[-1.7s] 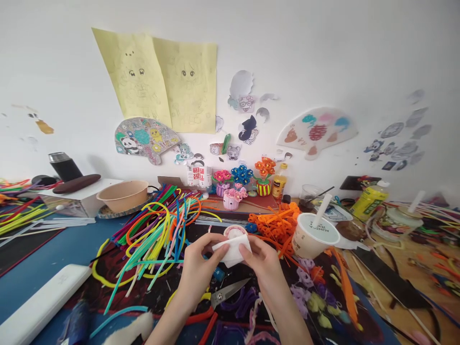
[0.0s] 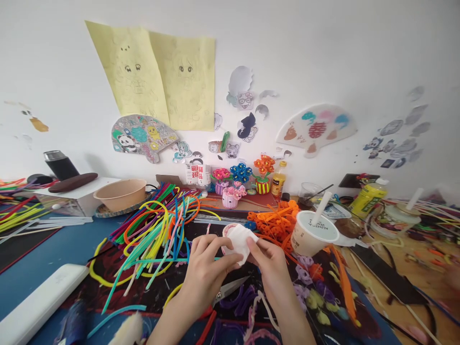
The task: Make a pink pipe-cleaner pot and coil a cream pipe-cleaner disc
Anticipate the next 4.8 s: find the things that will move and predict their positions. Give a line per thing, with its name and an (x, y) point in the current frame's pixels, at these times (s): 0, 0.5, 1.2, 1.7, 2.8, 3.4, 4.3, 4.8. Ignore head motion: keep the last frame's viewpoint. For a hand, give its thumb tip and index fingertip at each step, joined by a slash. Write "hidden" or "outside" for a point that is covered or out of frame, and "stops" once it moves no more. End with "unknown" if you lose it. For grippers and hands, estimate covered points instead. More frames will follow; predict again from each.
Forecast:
folded white tissue: (240, 242) (237, 239) (237, 236) (235, 244) (233, 241) (232, 240) (238, 264) (238, 253)
left hand: (235, 255)/(243, 259) (230, 248)/(229, 255) (232, 250)/(226, 233) (234, 261)/(238, 264) (234, 257)/(237, 260) (236, 250)/(220, 229) (238, 277)/(242, 276) (241, 275)/(240, 273)
right hand: (247, 237)/(237, 234) (233, 255)/(228, 241) (237, 242)/(232, 238) (238, 248)/(231, 247) (240, 242)/(237, 226) (238, 244)/(238, 230) (238, 265)/(231, 251) (236, 258)/(234, 235)

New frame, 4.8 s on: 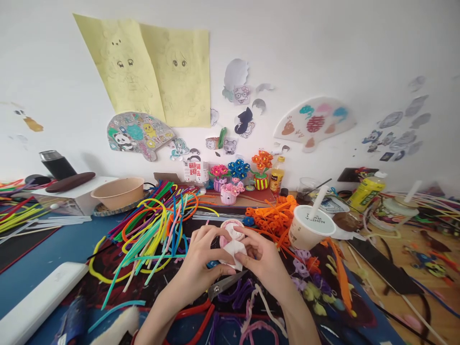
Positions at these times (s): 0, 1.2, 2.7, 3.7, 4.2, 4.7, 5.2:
folded white tissue: (234, 248) (237, 255) (235, 257) (233, 253) (231, 244) stops
left hand: (237, 270)/(236, 268) (234, 258)/(246, 252) (236, 271)/(240, 269) (236, 252)/(232, 249) (230, 247)/(227, 248) (235, 250)/(230, 249) (235, 245)/(230, 245)
right hand: (232, 254)/(231, 231) (234, 254)/(232, 242) (233, 246)/(230, 260) (234, 248)/(225, 260) (230, 246)/(226, 235) (238, 237)/(225, 249) (234, 241)/(228, 243)

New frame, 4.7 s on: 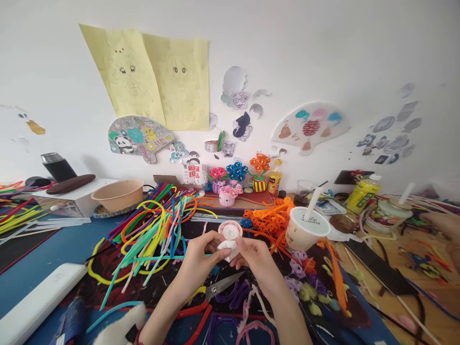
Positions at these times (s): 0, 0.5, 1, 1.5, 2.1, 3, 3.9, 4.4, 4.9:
folded white tissue: (229, 249) (227, 248) (227, 244) (225, 242) (223, 241) (220, 238) (226, 247) (224, 244) (226, 242)
left hand: (232, 250)/(228, 250) (232, 246)/(227, 246) (227, 241)/(224, 243) (225, 239)/(221, 239) (225, 242)/(222, 243) (223, 238)/(223, 236) (231, 246)/(229, 245) stops
right hand: (235, 238)/(223, 249) (231, 241)/(226, 244) (236, 244)/(229, 248) (235, 241)/(232, 244) (227, 243)/(231, 249) (229, 244)/(224, 247) (231, 240)/(230, 245) (227, 242)/(231, 248) (229, 240)/(232, 250)

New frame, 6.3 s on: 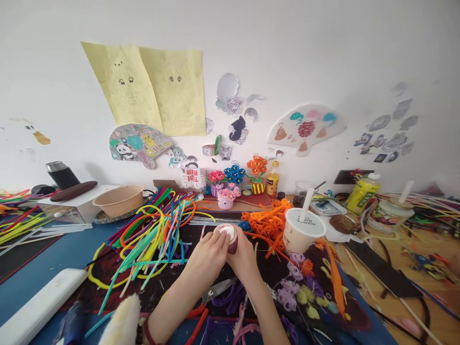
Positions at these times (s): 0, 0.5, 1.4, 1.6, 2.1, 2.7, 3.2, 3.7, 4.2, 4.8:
folded white tissue: (228, 233) (225, 234) (227, 233) (227, 233) (227, 234) (224, 244) (220, 256) (220, 244) (224, 244) (221, 241)
left hand: (219, 252)/(231, 239) (218, 251)/(229, 237) (218, 250)/(231, 237) (223, 242)/(230, 236) (226, 232)/(230, 234) (225, 235)/(229, 230) (222, 246)/(223, 243) (219, 252)/(219, 246) (221, 249)/(225, 244) (217, 242)/(219, 242)
right hand: (222, 247)/(224, 230) (228, 248)/(227, 227) (227, 248)/(228, 228) (225, 248)/(228, 226) (228, 241)/(227, 226) (227, 235)/(226, 241) (221, 240)/(221, 248) (222, 238)/(221, 243) (225, 236)/(224, 239) (221, 240)/(219, 234)

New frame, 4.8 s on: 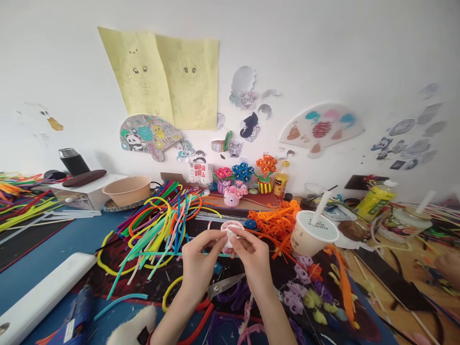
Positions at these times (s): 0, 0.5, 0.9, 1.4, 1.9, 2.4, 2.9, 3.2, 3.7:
folded white tissue: (231, 237) (234, 238) (236, 235) (259, 234) (254, 240) (249, 231) (238, 217) stops
blue hot glue gun: (80, 313) (80, 313) (80, 313) (80, 313) (66, 340) (74, 331) (48, 338) (46, 343) outside
left hand: (226, 237)/(228, 238) (229, 240)/(232, 242) (216, 244)/(227, 237) (152, 281)/(164, 278) outside/(42, 344) outside/(54, 337) outside/(35, 334) outside outside
right hand: (230, 237)/(227, 230) (230, 237)/(229, 234) (244, 233)/(244, 231) (261, 232)/(262, 229) (255, 239)/(258, 235) (250, 232)/(254, 228) (238, 213)/(241, 209) (235, 216)/(239, 209) (234, 216)/(238, 209)

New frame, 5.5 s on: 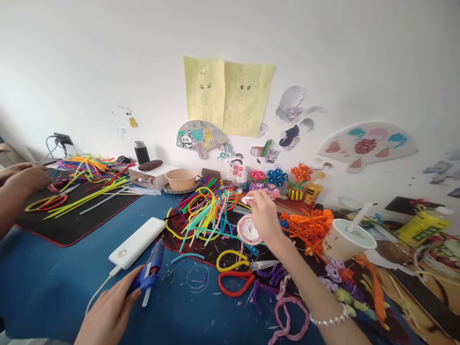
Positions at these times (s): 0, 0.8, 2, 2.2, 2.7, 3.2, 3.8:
folded white tissue: (248, 200) (197, 234) (196, 237) stops
pink pipe-cleaner pot: (249, 231) (184, 268) stops
blue hot glue gun: (150, 270) (144, 287) (150, 264) (150, 266) (144, 266) (150, 267) (150, 257)
left hand: (138, 284)/(142, 268) (139, 306)/(139, 328) (147, 280)/(140, 305) (147, 290)/(137, 309) (143, 289)/(132, 310) (149, 290)/(136, 315) (150, 278)/(137, 299)
right hand: (250, 200)/(244, 200) (196, 232)/(196, 232) (197, 234)/(198, 234) stops

